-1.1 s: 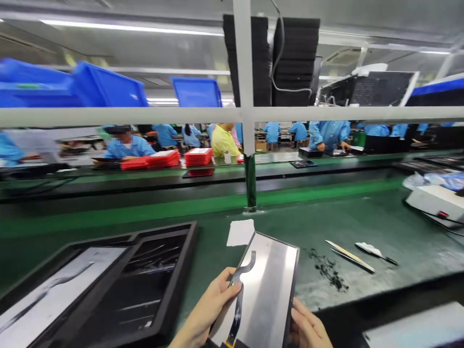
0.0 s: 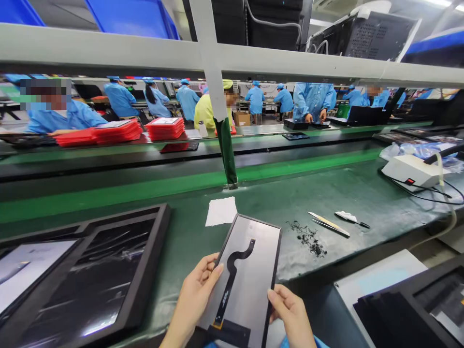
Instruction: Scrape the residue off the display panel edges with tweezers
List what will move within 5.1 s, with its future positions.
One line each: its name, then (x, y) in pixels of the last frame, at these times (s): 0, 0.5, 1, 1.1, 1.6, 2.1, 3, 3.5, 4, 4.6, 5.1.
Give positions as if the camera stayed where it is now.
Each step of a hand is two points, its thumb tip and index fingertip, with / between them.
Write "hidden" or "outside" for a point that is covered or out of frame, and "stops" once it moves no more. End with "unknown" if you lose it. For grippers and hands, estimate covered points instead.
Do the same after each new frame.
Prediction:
silver display panel with flex cable: (244, 280) (244, 279) (244, 277) (245, 276) (248, 267) (249, 269) (249, 270) (248, 268) (248, 268) (248, 265) (250, 258)
small tool wrapped in white cloth: (350, 218) (350, 218) (350, 218) (350, 218) (350, 218) (344, 216) (355, 207) outside (294, 332) (301, 303) (295, 303)
left hand: (226, 265)/(223, 258) (224, 267)/(220, 262) (224, 265)/(218, 261) (224, 265)/(217, 259) (227, 269)/(221, 259) (236, 290)/(237, 274) (231, 303)/(236, 285) outside outside (275, 309)/(279, 279) (279, 298)/(280, 270)
right hand: (268, 290)/(263, 300) (273, 284)/(269, 299) (277, 287)/(272, 295) (278, 289)/(275, 295) (337, 236)/(331, 237) (348, 215)/(342, 213) (344, 214)/(342, 213) unknown

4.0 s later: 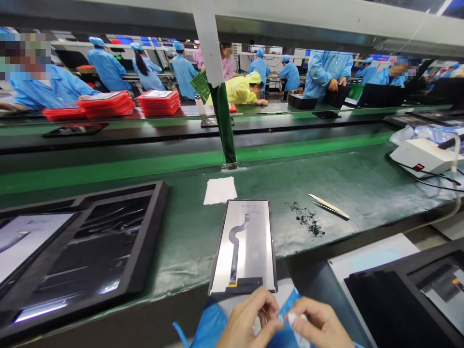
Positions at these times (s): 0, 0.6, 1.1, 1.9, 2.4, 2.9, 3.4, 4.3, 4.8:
small tool wrapped in white cloth: (287, 302) (295, 277) (289, 276) (285, 270) (285, 272) (283, 269) (283, 267) (304, 265) (294, 316)
left hand: (282, 322)/(274, 317) (270, 282)/(275, 256) (274, 272)/(276, 248) (277, 267)/(275, 247) (276, 265)/(275, 246) (276, 266)/(275, 246) (276, 265)/(275, 246) (275, 266)/(275, 246) (296, 319)/(296, 318)

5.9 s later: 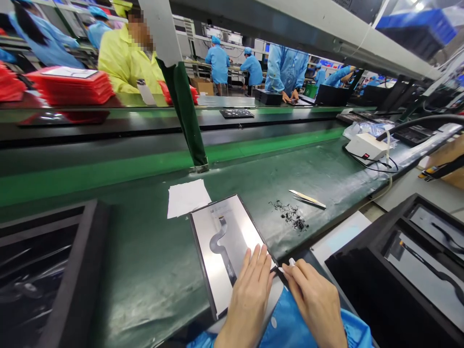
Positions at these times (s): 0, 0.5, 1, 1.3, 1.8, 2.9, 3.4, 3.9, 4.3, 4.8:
small tool wrapped in white cloth: (291, 264) (288, 261) (288, 260) (294, 255) (288, 260) stops

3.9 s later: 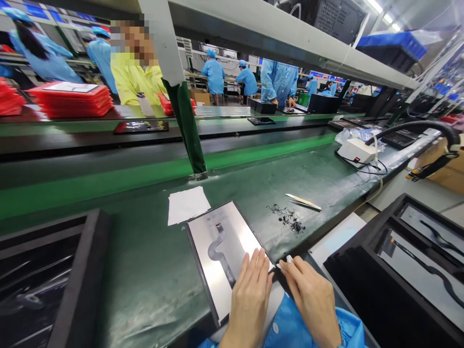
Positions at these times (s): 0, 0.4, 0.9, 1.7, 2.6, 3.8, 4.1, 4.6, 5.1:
small tool wrapped in white cloth: (289, 261) (286, 262) (286, 263) (286, 262) (272, 242) (263, 235) stops
left hand: (269, 272)/(269, 258) (268, 272)/(269, 257) (268, 273)/(269, 259) (266, 272)/(269, 258) (259, 266)/(260, 246) (259, 263)/(256, 243) (263, 262)/(255, 244) (262, 262)/(258, 245) (259, 262)/(257, 243)
right hand: (287, 268)/(281, 269) (283, 271)/(281, 271) (284, 270)/(280, 271) (284, 270)/(281, 271) (273, 244)/(268, 250) (263, 239)/(263, 247) stops

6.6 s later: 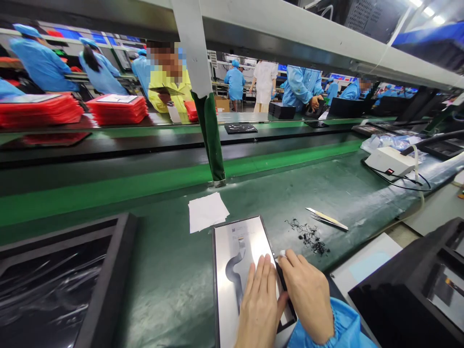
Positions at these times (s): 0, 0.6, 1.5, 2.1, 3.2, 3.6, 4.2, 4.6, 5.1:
small tool wrapped in white cloth: (282, 254) (283, 254) (285, 265) (283, 265) (275, 283) stops
left hand: (279, 284)/(276, 262) (278, 286)/(275, 263) (285, 303)/(277, 274) (285, 305)/(278, 272) (270, 333)/(273, 295) (270, 333)/(273, 297) (269, 330)/(273, 297) (266, 336)/(270, 297) (269, 334)/(268, 297)
right hand: (289, 260)/(282, 272) (286, 257)/(282, 270) (288, 270)/(282, 275) (288, 271)/(282, 275) (283, 282)/(277, 298) (283, 283)/(276, 296) (284, 285)/(278, 296) (282, 285)/(278, 299) (282, 290)/(278, 297)

